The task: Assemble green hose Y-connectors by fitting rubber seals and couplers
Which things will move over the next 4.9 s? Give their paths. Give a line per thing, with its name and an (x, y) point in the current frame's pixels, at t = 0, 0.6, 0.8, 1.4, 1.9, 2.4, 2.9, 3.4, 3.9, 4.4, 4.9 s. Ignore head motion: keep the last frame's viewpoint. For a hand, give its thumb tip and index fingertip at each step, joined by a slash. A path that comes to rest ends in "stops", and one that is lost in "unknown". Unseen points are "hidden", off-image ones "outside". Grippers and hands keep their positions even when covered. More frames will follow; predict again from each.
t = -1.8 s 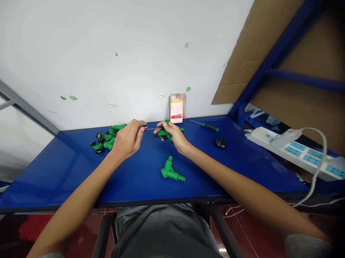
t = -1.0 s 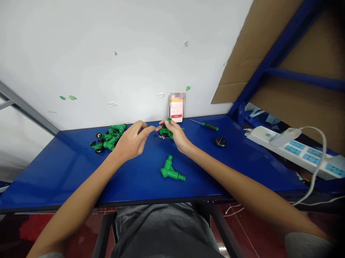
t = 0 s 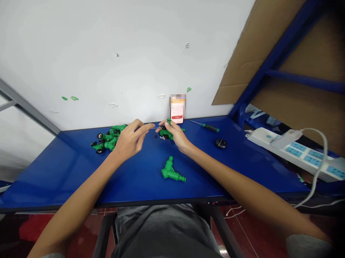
small red-handled screwdriver: (148, 130) (149, 131) (150, 130) (149, 131) (149, 131) (149, 132) (149, 132) (151, 133) (151, 135) stops
left hand: (146, 132)/(154, 127) (147, 132)/(152, 125) (148, 134)/(154, 124) (147, 132)/(153, 127) (148, 131)/(148, 124) (148, 133)/(152, 128) (149, 133)/(151, 129) (153, 131)/(153, 140) (152, 138)/(148, 142) (155, 134)/(152, 143) (154, 137)/(152, 146)
right hand: (164, 121)/(160, 125) (164, 120)/(161, 125) (164, 121)/(161, 125) (164, 121)/(161, 126) (164, 121)/(160, 126) (164, 122)/(160, 126) (163, 122)/(160, 126) (166, 122)/(162, 123) (166, 122)/(160, 123) (164, 126)/(159, 127) (170, 129)/(158, 122)

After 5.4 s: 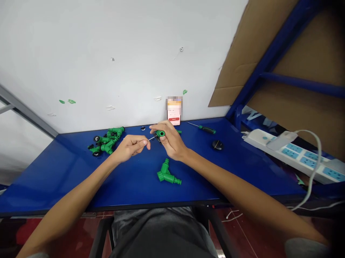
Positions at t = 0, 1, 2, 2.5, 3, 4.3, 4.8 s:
green hose Y-connector with black couplers: (161, 135) (161, 133) (159, 134) (156, 138) (153, 140) (163, 132) (166, 130)
left hand: (149, 141)/(148, 150) (140, 143)/(140, 143) (154, 143)/(152, 146) (154, 142)/(158, 143) (146, 137)/(156, 145) (142, 143)/(143, 145) (149, 138)/(149, 139)
right hand: (161, 137)/(147, 128) (160, 127)/(152, 128) (154, 129)/(154, 129) (154, 131)/(145, 127) (154, 136)/(146, 133) (164, 122)/(154, 122) (165, 118)/(159, 122)

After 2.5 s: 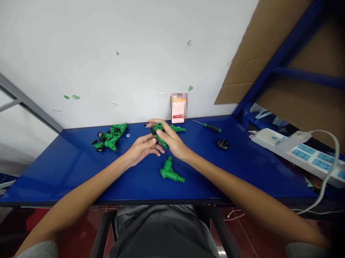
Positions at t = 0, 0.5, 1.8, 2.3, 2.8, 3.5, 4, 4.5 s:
green hose Y-connector with black couplers: (160, 135) (157, 137) (167, 129) (170, 127) (168, 129) (165, 130) stops
small red-handled screwdriver: hidden hidden (146, 139) (152, 135) (152, 139) (153, 142) stops
left hand: (157, 139)/(161, 140) (150, 134)/(160, 142) (145, 140)/(146, 142) (152, 135)/(152, 136) (154, 139)/(156, 140) (153, 144)/(152, 148) (159, 140)/(156, 149) (152, 144)/(152, 148)
right hand: (157, 128)/(149, 124) (157, 133)/(149, 129) (168, 119)/(158, 119) (170, 115)/(163, 118) (166, 119)/(159, 121) (163, 123)/(156, 123) (164, 126)/(155, 123) (162, 125)/(156, 126)

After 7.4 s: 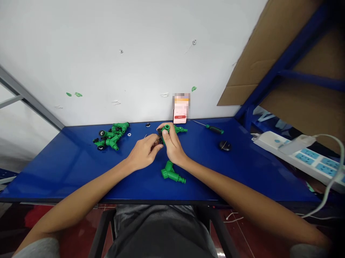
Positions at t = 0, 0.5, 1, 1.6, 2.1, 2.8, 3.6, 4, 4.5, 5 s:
green hose Y-connector with black couplers: (164, 135) (163, 135) (160, 137) (160, 137) (158, 137) (165, 133) (150, 130) (144, 134) (150, 132) (148, 132)
left hand: (161, 145)/(156, 148) (156, 136)/(154, 134) (157, 138)/(156, 138) (158, 132)/(152, 142) (161, 140)/(151, 140) (154, 134)/(150, 132) (149, 130)/(151, 122) (145, 129)/(152, 126) (147, 125)/(151, 121) (147, 125)/(152, 122)
right hand: (164, 129)/(159, 130) (162, 129)/(157, 129) (160, 131)/(149, 127) (159, 134)/(149, 126) (158, 138)/(147, 131) (166, 119)/(161, 127) (161, 128)/(162, 124) (152, 139)/(157, 131) (154, 131)/(158, 127) (154, 132)/(155, 128)

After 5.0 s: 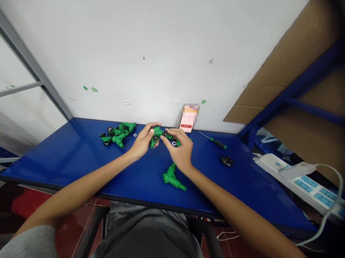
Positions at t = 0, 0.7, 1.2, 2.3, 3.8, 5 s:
left hand: (157, 129)/(161, 126) (157, 130)/(162, 130) (157, 135)/(162, 129) (160, 140)/(164, 134) (162, 142)/(163, 140) (164, 143)/(160, 142)
right hand: (163, 136)/(164, 133) (162, 141)/(158, 137) (163, 143)/(159, 137) (164, 138)/(159, 130) (161, 140)/(158, 133) (160, 142)/(159, 128)

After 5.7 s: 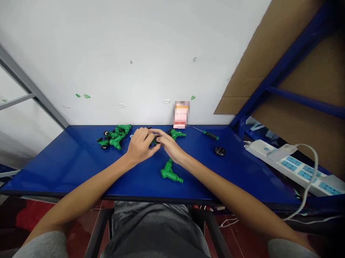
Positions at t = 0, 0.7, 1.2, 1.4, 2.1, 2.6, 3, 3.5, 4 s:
green hose Y-connector with black couplers: (154, 140) (154, 141) (153, 137) (153, 134) (153, 133) (128, 128) (119, 128) (114, 130) (114, 130)
left hand: (157, 139)/(153, 142) (159, 140)/(154, 143) (152, 129)/(144, 136) (152, 129)/(148, 135) (151, 128)/(152, 130) (137, 119)/(134, 125) (126, 120)/(125, 123) (114, 122)/(112, 126) (143, 130)/(142, 133)
right hand: (155, 140)/(148, 132) (157, 139)/(148, 134) (153, 142)/(149, 132) (155, 138)/(151, 130) (156, 137)/(152, 133) (165, 134)/(160, 126) (166, 134)/(162, 136) (165, 137)/(161, 138) (175, 134)/(172, 133)

